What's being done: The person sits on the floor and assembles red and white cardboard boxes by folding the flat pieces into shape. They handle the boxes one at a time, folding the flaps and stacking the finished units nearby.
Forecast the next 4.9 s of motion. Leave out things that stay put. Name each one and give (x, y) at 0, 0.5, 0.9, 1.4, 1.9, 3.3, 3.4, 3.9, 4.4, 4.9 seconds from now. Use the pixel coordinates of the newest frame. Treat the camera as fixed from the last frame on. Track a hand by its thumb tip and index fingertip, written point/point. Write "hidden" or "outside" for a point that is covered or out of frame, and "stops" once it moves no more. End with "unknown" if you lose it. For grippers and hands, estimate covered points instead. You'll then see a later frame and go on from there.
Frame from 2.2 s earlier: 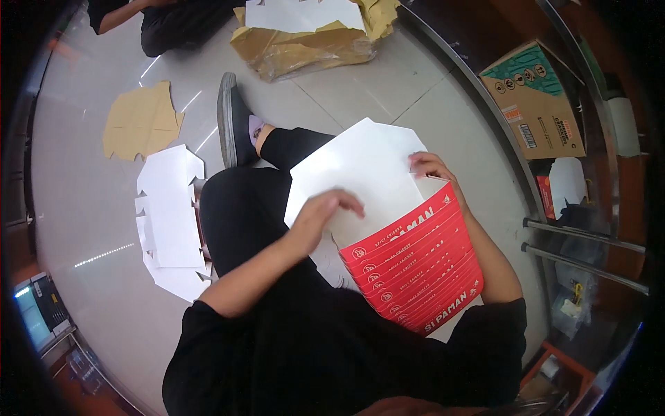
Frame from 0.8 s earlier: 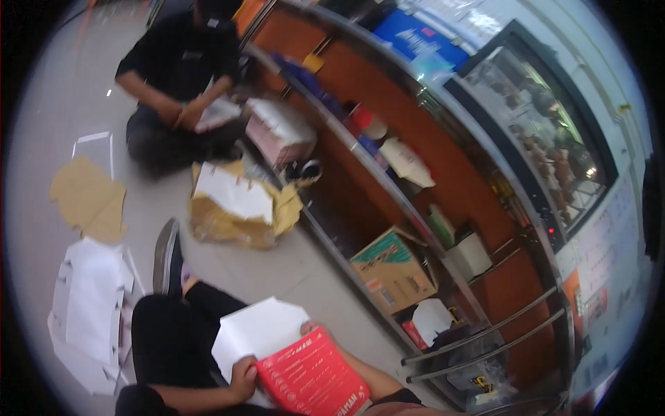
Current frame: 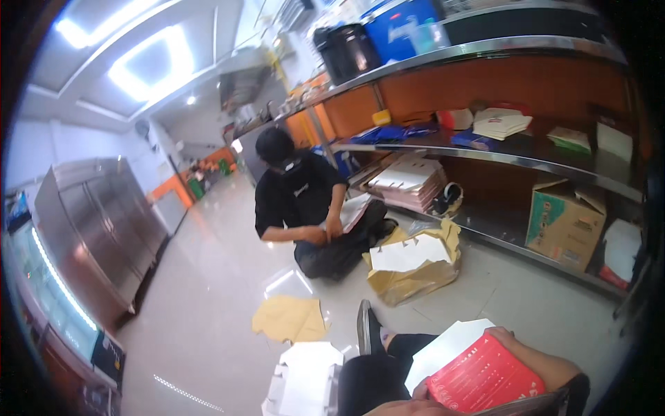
red and white cardboard box: (310, 380) (310, 380) (310, 380) (303, 382) (304, 388) (359, 328) (363, 328) (367, 328) (367, 321) (411, 335)
stack of nested red and white boxes: (473, 369) (478, 376) (464, 381) (467, 386) stops
left hand: (434, 371)/(442, 379) (442, 387)/(451, 391) (415, 375)/(414, 370) (332, 394)/(325, 391) (323, 396)/(321, 394) (366, 346)/(362, 331) (369, 347)/(363, 331) (370, 346)/(372, 333) (376, 345)/(377, 328) (407, 360)/(397, 332)
right hand: (480, 335)/(483, 343) (496, 333)/(500, 343) (490, 336)/(489, 337) (420, 342)/(411, 336) (400, 380)/(394, 380) (416, 342)/(405, 336) (411, 350)/(396, 347) (405, 352)/(393, 342) (404, 343)/(395, 327) (421, 314)/(420, 305)

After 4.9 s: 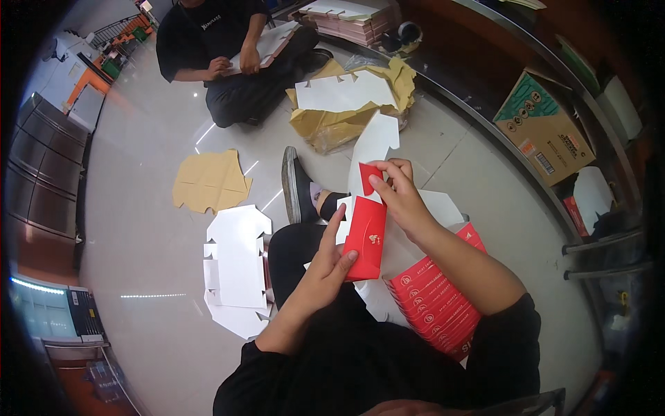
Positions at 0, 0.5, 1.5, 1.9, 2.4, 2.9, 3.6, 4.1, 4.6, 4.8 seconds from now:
red and white cardboard box: (364, 224) (361, 229) (330, 197) (284, 182) (314, 207) (332, 217) (335, 208) (346, 209) (333, 214) (316, 239)
left hand: (356, 251)/(339, 207) (353, 253)/(335, 207) (254, 260)/(253, 196) (261, 217)/(233, 196) (337, 245)/(349, 219) (335, 256)/(332, 230) (315, 248)/(322, 248) (342, 252)/(355, 246) (343, 261)/(335, 220) (335, 244)/(333, 218)
right hand: (371, 181)/(370, 167) (356, 213)/(356, 200) (391, 168)/(379, 169) (394, 167)/(390, 154) (346, 246)/(342, 187) (376, 184)/(361, 170) (354, 203)/(365, 158) (352, 201)/(359, 164) (368, 198)/(361, 159) (349, 226)/(331, 189)

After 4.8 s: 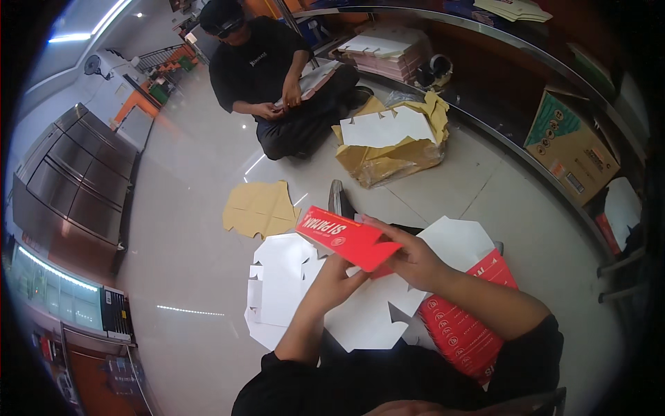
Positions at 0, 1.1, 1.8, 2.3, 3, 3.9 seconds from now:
red and white cardboard box: (351, 255) (350, 237) (355, 237) (381, 253) (403, 262) (406, 227)
left hand: (371, 265)/(370, 242) (350, 250)/(342, 227) (347, 246)/(345, 225) (382, 268)/(380, 241) (414, 286)/(401, 285) (402, 271)/(409, 255)
right hand: (383, 248)/(368, 215) (381, 274)/(369, 250) (379, 267)/(385, 248) (409, 214)/(392, 200) (417, 236)/(412, 216) (455, 207)/(439, 178)

